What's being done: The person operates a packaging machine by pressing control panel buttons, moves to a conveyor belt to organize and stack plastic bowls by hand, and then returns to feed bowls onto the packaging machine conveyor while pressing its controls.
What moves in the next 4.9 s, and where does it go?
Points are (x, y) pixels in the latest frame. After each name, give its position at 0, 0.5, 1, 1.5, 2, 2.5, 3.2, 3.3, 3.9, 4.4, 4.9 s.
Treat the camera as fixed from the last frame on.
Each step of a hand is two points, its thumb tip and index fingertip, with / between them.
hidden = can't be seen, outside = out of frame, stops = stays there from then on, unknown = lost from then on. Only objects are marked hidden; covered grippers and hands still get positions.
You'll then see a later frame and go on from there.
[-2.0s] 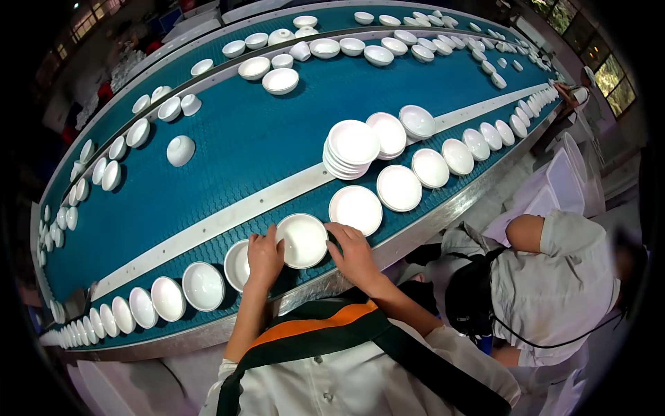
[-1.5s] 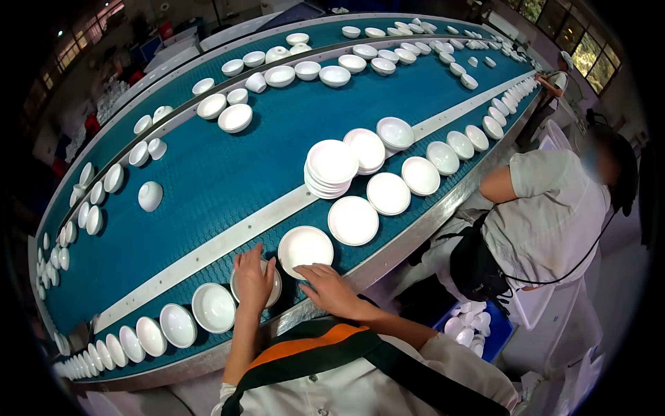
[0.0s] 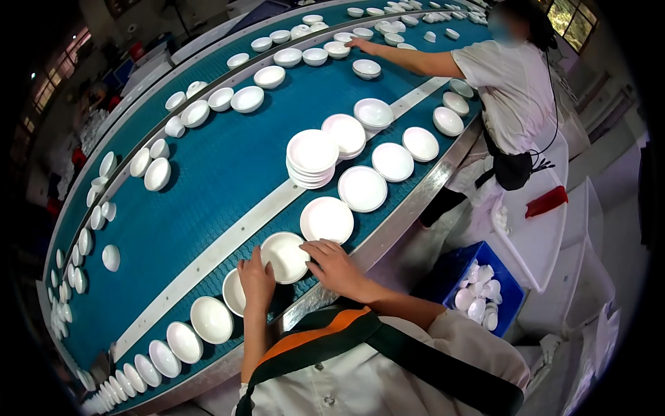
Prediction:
white bowl: (448, 121) (448, 121) (448, 121) (448, 121) (441, 125) (435, 127) (426, 135) stops
white bowl: hidden (453, 104) (453, 104) (453, 104) (453, 104) (453, 104) (445, 114) (446, 113) (439, 118) stops
left hand: (268, 265)/(259, 250) (298, 237)/(288, 220) (306, 221)/(296, 205) (365, 176)/(356, 161) (362, 173)/(357, 156) (387, 157)/(383, 145) (409, 142)/(402, 130) (411, 138)/(405, 125) (426, 124)/(420, 114) (440, 111)/(434, 101) (452, 97)/(445, 90)
right hand: (310, 265)/(304, 247) (333, 260)/(325, 247) (412, 165)/(412, 151) (414, 165)/(414, 160) (432, 143)/(432, 133) (433, 141)/(427, 132) (446, 130)/(443, 120) (450, 119)/(446, 110) (455, 114)/(451, 104) (465, 95)/(463, 88) (469, 86)/(466, 80)

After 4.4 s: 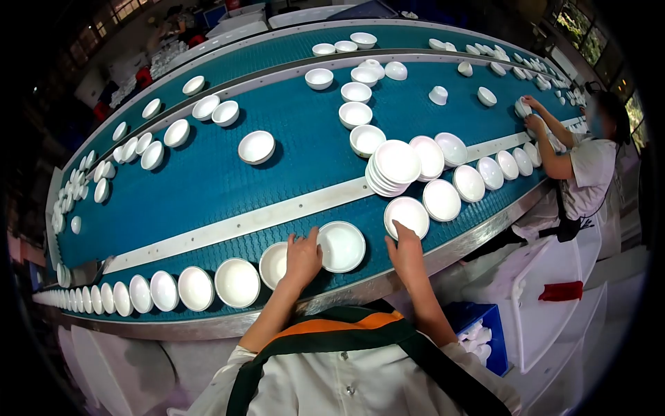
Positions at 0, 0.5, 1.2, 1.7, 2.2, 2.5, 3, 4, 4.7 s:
white bowl: (469, 183) (469, 183) (469, 186) (455, 193) stops
left hand: (317, 248)/(316, 229) (368, 228)/(364, 211) (404, 214)/(398, 198) (438, 195)/(432, 178) (436, 193)/(437, 175) (471, 184)/(465, 170) (476, 176)/(475, 160) (492, 170)/(490, 158) (499, 159)/(494, 149)
right hand: (391, 235)/(399, 219) (416, 220)/(419, 205) (463, 191)/(464, 178) (454, 208)/(450, 197) (497, 182)/(501, 170) (493, 187)/(497, 173) (517, 165)/(519, 156) (521, 169)/(519, 162) (517, 163)/(515, 155)

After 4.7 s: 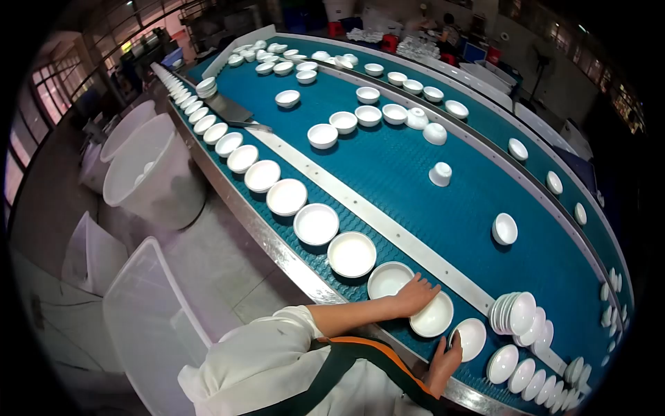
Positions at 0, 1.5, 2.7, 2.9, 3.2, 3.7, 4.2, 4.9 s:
white bowl: hidden (560, 391) (556, 390) (552, 390) (548, 389) (539, 387) stops
left hand: (423, 299)/(436, 287) (492, 340)/(506, 327) (526, 368)/(539, 356) (526, 376)/(535, 365) (527, 374)/(534, 365) (527, 369)/(532, 363) (528, 369)/(532, 364) (508, 412)/(513, 406)
right hand: (444, 340)/(458, 332) (529, 385)/(541, 382) (542, 390)/(549, 387) (535, 390)/(542, 386) (548, 393)/(552, 389) (541, 395)/(546, 391) (546, 395)/(552, 394) (532, 396)/(533, 391)

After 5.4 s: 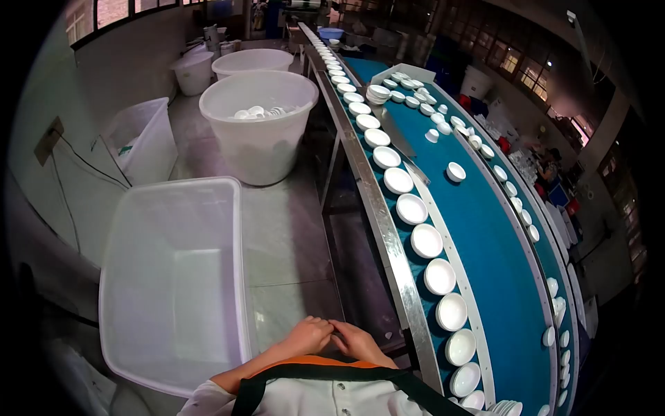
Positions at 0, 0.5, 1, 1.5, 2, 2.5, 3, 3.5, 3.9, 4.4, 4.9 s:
left hand: (330, 337)/(328, 332) (293, 238)/(293, 235) (276, 167)/(274, 167) (253, 123)/(253, 122) (229, 117)/(228, 116) (173, 113)/(173, 113) (176, 98)/(176, 98) (170, 88)/(169, 90) (191, 71)/(191, 71) (196, 71)/(194, 73) (225, 48)/(225, 50)
right hand: (334, 338)/(333, 322) (295, 234)/(291, 223) (277, 154)/(272, 150) (263, 122)/(261, 121) (236, 104)/(234, 102) (202, 114)/(208, 113) (199, 96)/(203, 98) (183, 76)/(184, 77) (205, 67)/(206, 68) (219, 50)/(220, 51) (242, 72)/(244, 73)

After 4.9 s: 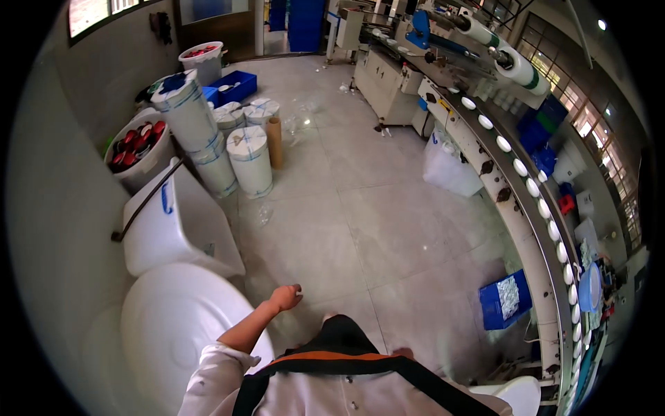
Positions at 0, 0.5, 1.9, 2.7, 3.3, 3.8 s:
left hand: (301, 297)/(299, 291) (275, 252)/(274, 256) (317, 93)/(316, 95) (361, 38)/(361, 40) (369, 36)/(367, 37) (370, 35)/(369, 38)
right hand: (390, 358)/(394, 356) (371, 208)/(370, 210) (389, 43)/(389, 44) (449, 39)/(451, 41) (451, 41)/(455, 43) (453, 42)/(456, 44)

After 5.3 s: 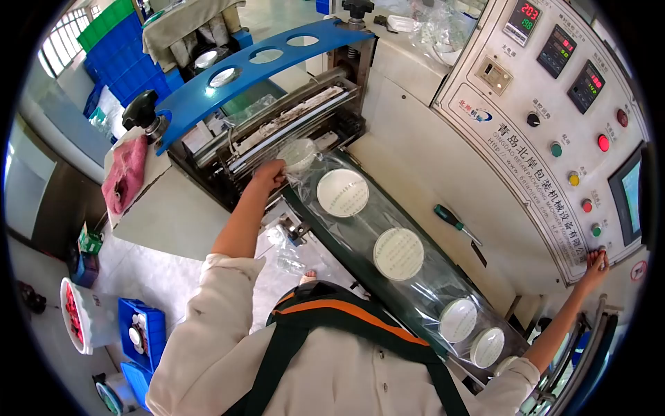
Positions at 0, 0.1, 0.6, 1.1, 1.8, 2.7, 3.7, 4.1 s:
left hand: (284, 165)/(281, 167) (281, 165)/(278, 169) (295, 171)/(297, 177) (292, 164)/(291, 175) (291, 164)/(291, 176) (291, 165)/(292, 175) (298, 168)/(299, 182) (295, 166)/(295, 177)
right hand: (602, 254)/(602, 252) (602, 253)/(602, 252) (601, 254)/(600, 253) (605, 253)/(605, 254) (603, 253)/(605, 255) (603, 252)/(606, 252) (602, 252)/(605, 251) (598, 239)/(599, 238)

